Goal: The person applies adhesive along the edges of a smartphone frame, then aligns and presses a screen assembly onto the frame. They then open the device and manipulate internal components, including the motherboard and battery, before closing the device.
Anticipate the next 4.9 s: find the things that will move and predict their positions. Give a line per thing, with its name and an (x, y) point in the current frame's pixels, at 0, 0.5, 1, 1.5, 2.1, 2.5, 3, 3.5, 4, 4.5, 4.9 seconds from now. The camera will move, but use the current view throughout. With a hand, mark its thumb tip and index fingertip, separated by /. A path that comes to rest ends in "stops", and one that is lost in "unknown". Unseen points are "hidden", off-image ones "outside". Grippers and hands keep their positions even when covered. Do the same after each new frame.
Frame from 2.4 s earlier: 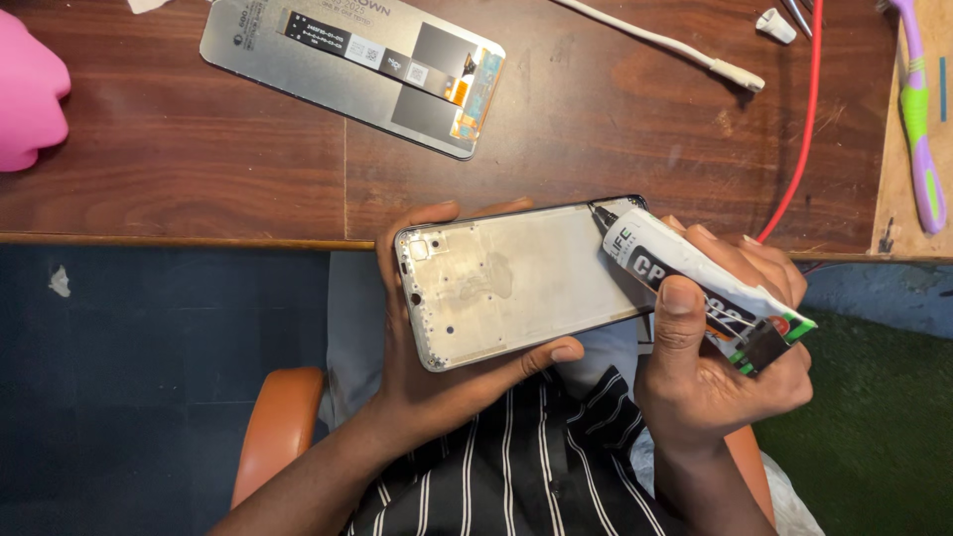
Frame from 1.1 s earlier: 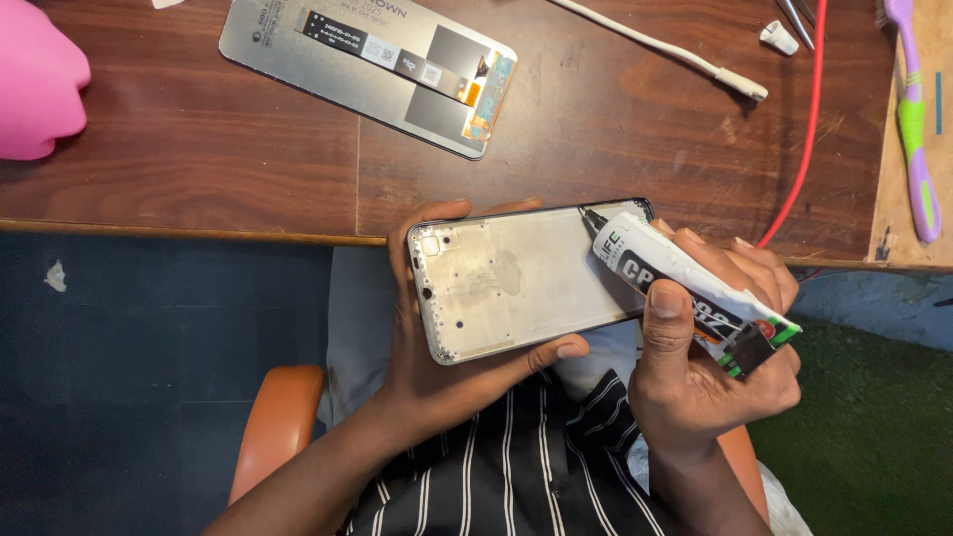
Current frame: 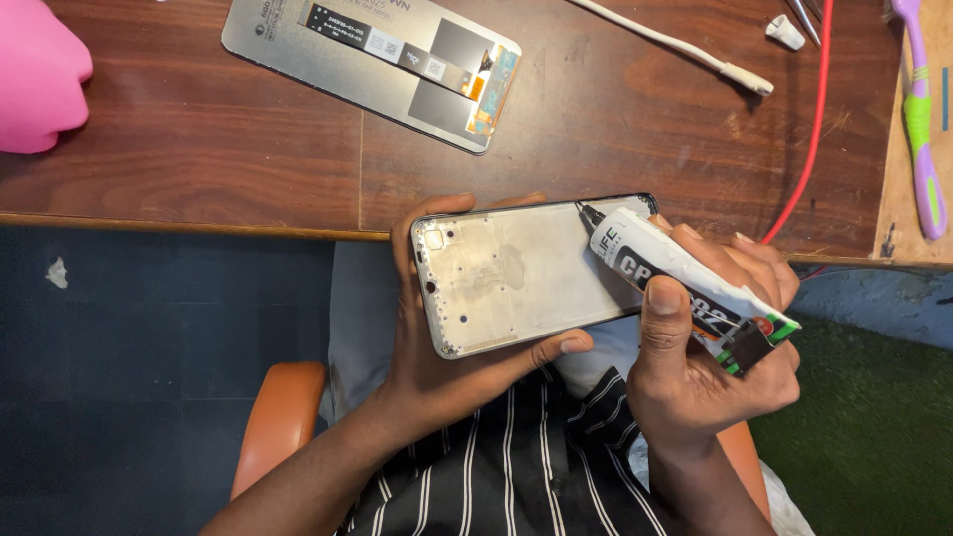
white adhesive tube: (685, 286) (685, 285) (681, 283) (677, 285) (675, 284) (675, 284) (668, 286) (660, 288) (656, 288) (645, 290) (636, 291)
right hand: (656, 266)/(671, 239) (656, 266)/(671, 235) (654, 267)/(672, 239) (652, 269)/(671, 233) (646, 267)/(669, 239) (645, 269)/(668, 237) (637, 273)/(663, 232) (629, 276)/(655, 240) (628, 275)/(655, 238) (616, 277)/(642, 240) (607, 277)/(633, 244)

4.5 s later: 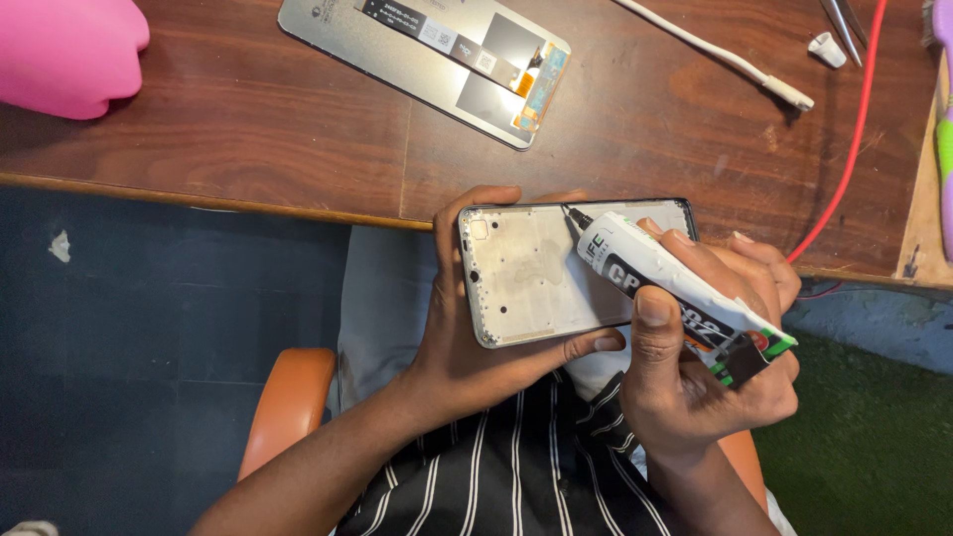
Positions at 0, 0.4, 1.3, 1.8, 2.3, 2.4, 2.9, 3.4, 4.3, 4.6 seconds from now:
white adhesive tube: (675, 293) (665, 294) (652, 294) (650, 295) (644, 291) (643, 291) (644, 291) (637, 292) (625, 292) (622, 293)
left hand: (611, 350)/(512, 207) (610, 347)/(510, 208) (611, 343)/(510, 207) (609, 342)/(507, 202) (619, 342)/(524, 189) (618, 341)/(530, 190) (617, 341)/(525, 192) (616, 341)/(539, 190) (619, 338)/(547, 195) (620, 340)/(523, 195)
right hand: (647, 280)/(670, 244) (637, 279)/(661, 248) (619, 281)/(654, 242) (616, 281)/(651, 246) (611, 279)/(639, 243) (611, 277)/(641, 242) (611, 278)/(640, 238) (603, 283)/(634, 246) (587, 284)/(621, 237) (585, 288)/(619, 237)

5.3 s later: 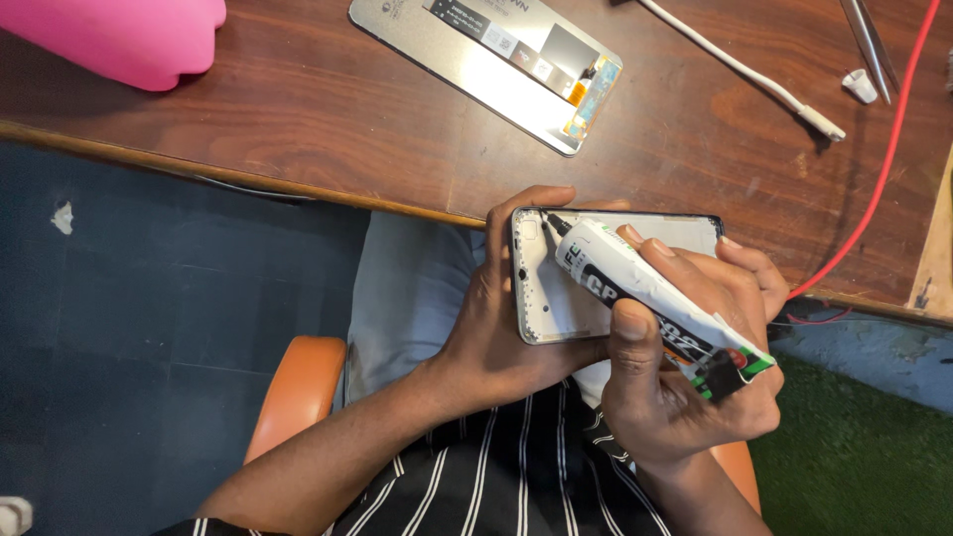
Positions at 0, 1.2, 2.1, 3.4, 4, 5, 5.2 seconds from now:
silver smartphone frame with black rim: (618, 275) (627, 275) (627, 275) (588, 327) stops
white adhesive tube: (652, 302) (641, 302) (640, 305) (724, 301) (719, 293) (708, 286) (706, 286)
left hand: (637, 350)/(554, 201) (643, 349)/(559, 200) (643, 350)/(560, 201) (556, 342)/(584, 178) (551, 337)/(583, 180) (541, 321)/(582, 178) (542, 322)/(580, 174)
right hand: (616, 295)/(650, 247) (604, 295)/(639, 251) (605, 310)/(638, 261) (695, 291)/(736, 271) (693, 281)/(730, 261) (679, 275)/(723, 251) (675, 273)/(720, 252)

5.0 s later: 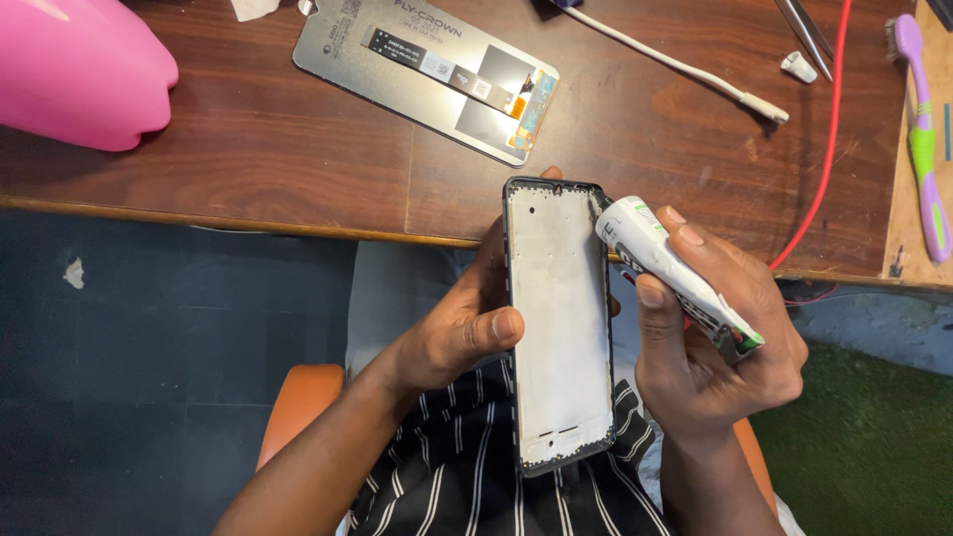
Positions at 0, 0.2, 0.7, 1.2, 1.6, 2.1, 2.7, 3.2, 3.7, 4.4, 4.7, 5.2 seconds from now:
silver smartphone frame with black rim: (560, 322) (560, 322) (586, 228) (633, 67) (599, 77) outside outside (631, 16) (634, 16) stops
white adhesive tube: (675, 274) (673, 274) (894, 195) (894, 48) (787, 53) outside outside outside outside outside outside outside
left hand: (509, 324)/(549, 181) (510, 324)/(547, 177) (504, 198)/(613, 184) outside/(686, 20) outside/(653, 13) outside outside outside outside outside stops
right hand: (646, 266)/(686, 238) (642, 264)/(683, 240) (887, 212)/(896, 165) (861, 54)/(952, 3) (763, 66)/(836, 9) outside outside outside outside outside outside outside

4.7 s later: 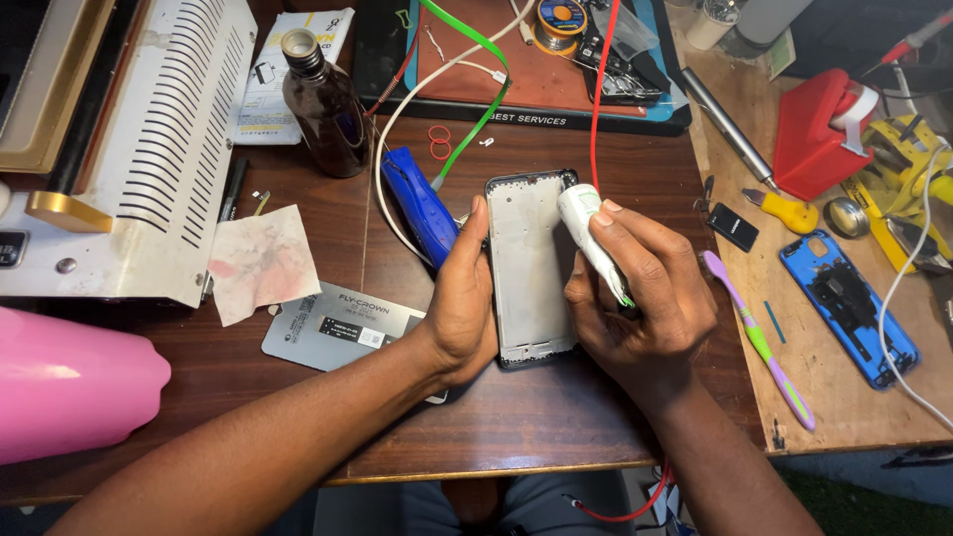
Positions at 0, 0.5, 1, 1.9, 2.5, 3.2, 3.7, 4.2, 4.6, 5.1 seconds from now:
white adhesive tube: (594, 243) (590, 242) (587, 244) (585, 248) (582, 252) (580, 251) (579, 254) (578, 256) stops
right hand: (581, 252)/(599, 221) (579, 253)/(594, 220) (573, 253)/(592, 223) (573, 254)/(590, 225) (570, 258)/(586, 230) (570, 254)/(584, 228) (565, 259)/(584, 233) (562, 259)/(580, 235) stops

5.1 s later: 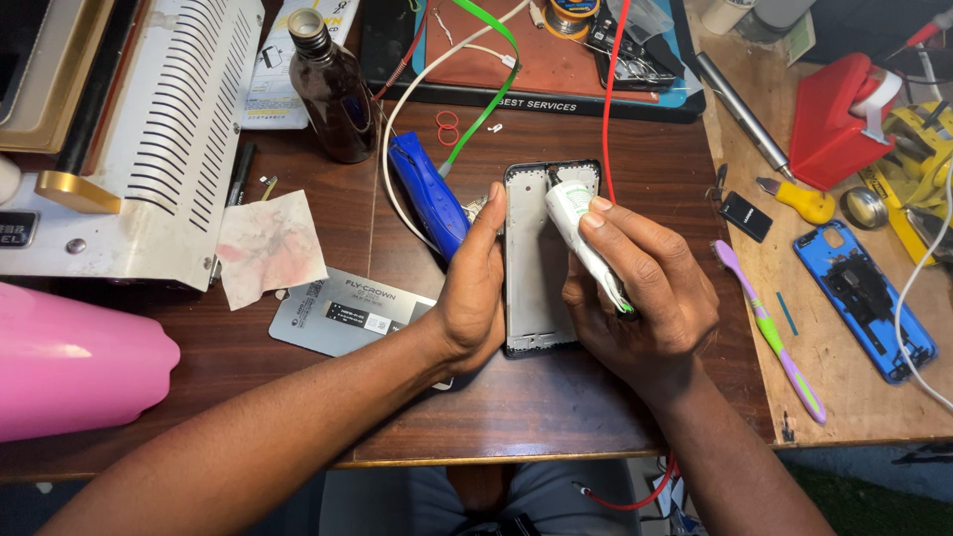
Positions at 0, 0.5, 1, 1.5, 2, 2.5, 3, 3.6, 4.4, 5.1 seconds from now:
white adhesive tube: (584, 243) (578, 243) (575, 243) (572, 243) stops
right hand: (572, 245)/(590, 220) (564, 250)/(583, 223) (562, 251)/(580, 221) stops

